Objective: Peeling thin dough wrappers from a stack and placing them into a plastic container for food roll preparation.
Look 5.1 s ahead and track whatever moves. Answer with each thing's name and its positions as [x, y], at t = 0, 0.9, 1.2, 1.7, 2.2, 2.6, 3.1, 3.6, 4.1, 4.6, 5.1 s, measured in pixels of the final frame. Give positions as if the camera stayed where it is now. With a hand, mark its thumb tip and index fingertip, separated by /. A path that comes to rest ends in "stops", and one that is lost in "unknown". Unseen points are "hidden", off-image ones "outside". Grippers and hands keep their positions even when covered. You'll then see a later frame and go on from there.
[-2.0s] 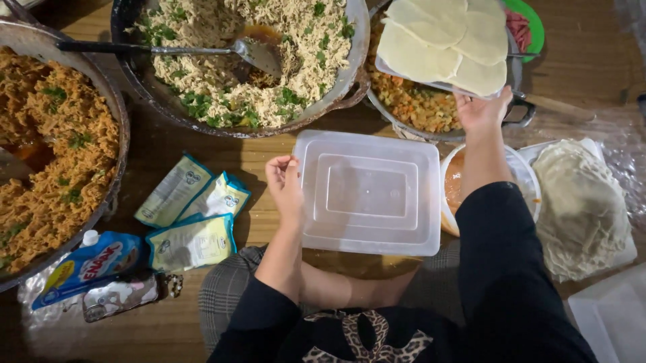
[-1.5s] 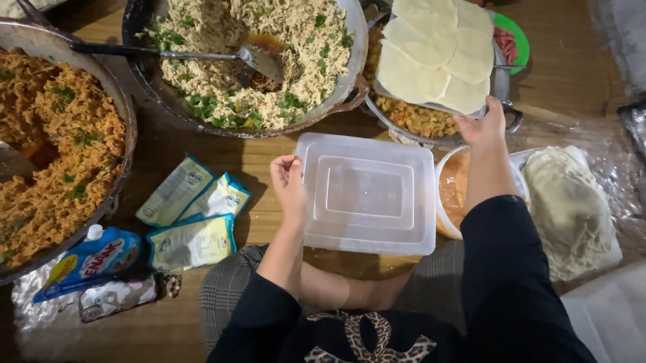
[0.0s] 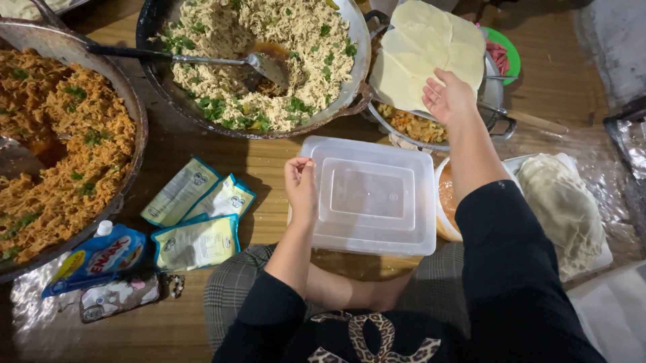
clear rectangular plastic lid: hidden hidden hidden [394, 10] [415, 75] [432, 148] [329, 178] [432, 234] [378, 205] [368, 209] [368, 209]
clear rectangular plastic lid: hidden hidden hidden hidden [430, 81] [481, 166] [456, 231] [380, 208] hidden hidden hidden
left hand: [309, 163]/[305, 161] [312, 167]/[309, 164] [313, 167]/[309, 165] [313, 164]/[308, 161] [318, 164]/[312, 150] [314, 198]/[298, 182] [223, 297]/[197, 300] [378, 319]/[388, 300] [349, 254]/[338, 232] [325, 208]/[307, 196] [304, 195]/[306, 191]
right hand: [437, 68]/[437, 75] [427, 84]/[425, 85] [433, 82]/[432, 83] outside/[464, 8] [479, 102]/[487, 90] [485, 228]/[496, 218] [442, 301]/[460, 300] [459, 250]/[434, 255] [459, 205]/[451, 198] [528, 233]/[516, 233] [598, 173]/[608, 181]

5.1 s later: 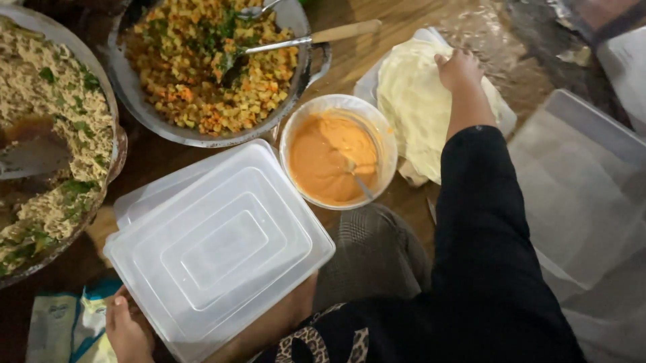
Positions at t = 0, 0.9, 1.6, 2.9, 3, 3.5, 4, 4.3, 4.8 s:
thin round dough wrapper: [429, 106] [419, 102] [388, 224] [262, 345] [272, 328] [282, 293] [260, 219] [280, 243] [282, 244]
left hand: [119, 299]/[127, 287] [128, 292]/[122, 295] [150, 327]/[146, 313] outside/[198, 360] outside [228, 339]/[234, 332] [232, 295]/[234, 290] [268, 313]/[270, 303] [270, 344]/[262, 309]
right hand: [438, 55]/[457, 53] [441, 70]/[437, 65] [381, 204]/[375, 192] outside outside [289, 325]/[291, 316] [294, 266]/[292, 259] [306, 297]/[304, 291] [296, 285]/[300, 280]

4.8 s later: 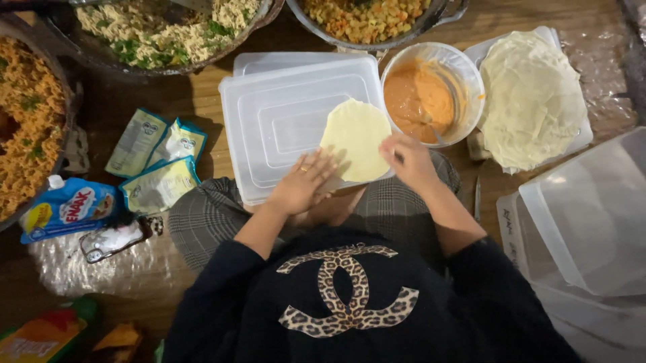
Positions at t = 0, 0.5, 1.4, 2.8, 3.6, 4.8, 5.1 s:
thin round dough wrapper: hidden hidden [521, 94] [527, 87] [504, 60] [383, 125] [386, 137]
left hand: [330, 197]/[337, 166] [277, 153]/[260, 131] [214, 131]/[204, 128] [218, 131]/[218, 132] [240, 129]/[234, 120] [343, 125]/[344, 117] [353, 143]/[355, 125]
right hand: [381, 150]/[382, 151] [340, 76]/[340, 81] [568, 68]/[583, 69] [592, 58]/[595, 63] [545, 24]/[540, 22] [405, 114]/[406, 106] [403, 120]/[403, 125]

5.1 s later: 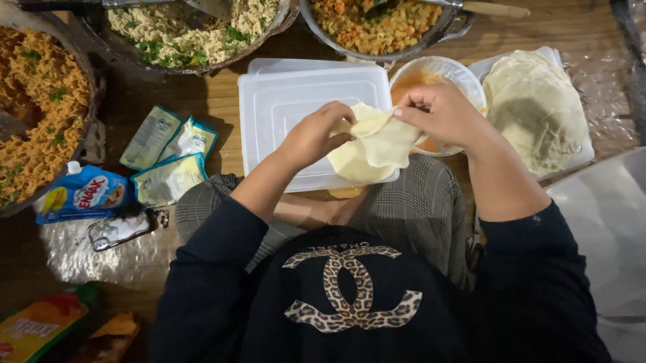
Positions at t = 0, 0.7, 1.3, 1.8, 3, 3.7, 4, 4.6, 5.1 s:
thin round dough wrapper: [384, 136] [381, 135] [384, 113] [375, 64] [358, 105] stops
thin round dough wrapper: hidden hidden hidden hidden [530, 120] [530, 120] [530, 120] [530, 116] [528, 105]
left hand: [351, 137]/[354, 120] [353, 109]/[353, 121] [358, 92]/[354, 105] [353, 69]/[351, 76] [226, 144]/[225, 140] [224, 141]/[226, 140] [225, 140]/[226, 138] [221, 139]/[225, 139] [216, 143]/[221, 145]
right hand: [397, 116]/[398, 121] [413, 123]/[406, 132] [415, 87]/[412, 99] [404, 76]/[408, 89] [591, 139]/[586, 142] [583, 130]/[583, 134] [578, 135]/[582, 135] [577, 118]/[579, 118] [578, 105]/[579, 96]

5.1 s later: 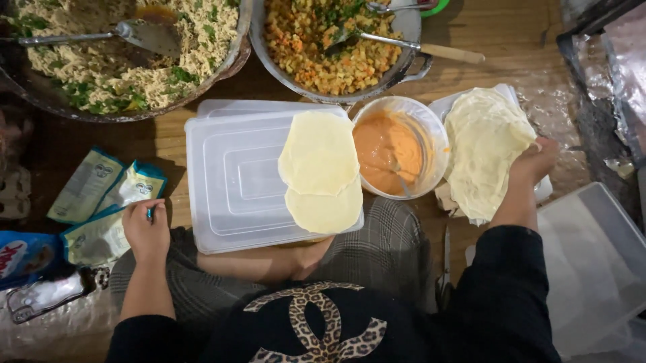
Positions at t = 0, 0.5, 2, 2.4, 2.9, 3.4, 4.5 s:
thin round dough wrapper: [490, 146] [483, 148] [272, 223] [242, 228] [227, 184] [234, 199] [235, 203]
left hand: [156, 204]/[164, 204] [154, 207]/[161, 205] [212, 251]/[217, 238] [185, 226]/[192, 227] [191, 235]/[193, 239] [230, 270]/[226, 254] [152, 207]/[151, 208]
right hand: [536, 152]/[536, 142] [521, 126]/[520, 127] [265, 232]/[260, 227] [241, 228]/[247, 228] [242, 212]/[244, 208] [269, 243]/[262, 234] [518, 126]/[520, 119]

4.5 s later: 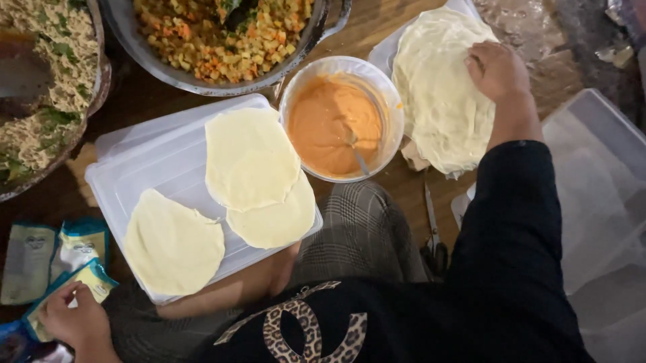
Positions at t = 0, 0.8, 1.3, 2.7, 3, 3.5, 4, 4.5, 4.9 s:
thin round dough wrapper: [446, 89] [446, 89] [446, 89] [451, 97] [452, 96] [437, 93] [412, 164] outside [154, 321]
left hand: [77, 285]/[77, 286] [79, 288]/[79, 290] [76, 288]/[78, 292] [74, 293]/[75, 294] [74, 294]/[79, 292] [70, 294]/[75, 294] [65, 299]/[67, 295] [188, 339]/[146, 308] [93, 345]/[110, 340]
right hand: [470, 59]/[471, 47] [478, 59]/[474, 52] [491, 58]/[484, 40] [499, 98]/[509, 87] [506, 109]/[512, 103] [462, 125]/[458, 105] [439, 157]/[427, 139] outside/[165, 348] [164, 342]/[158, 333]

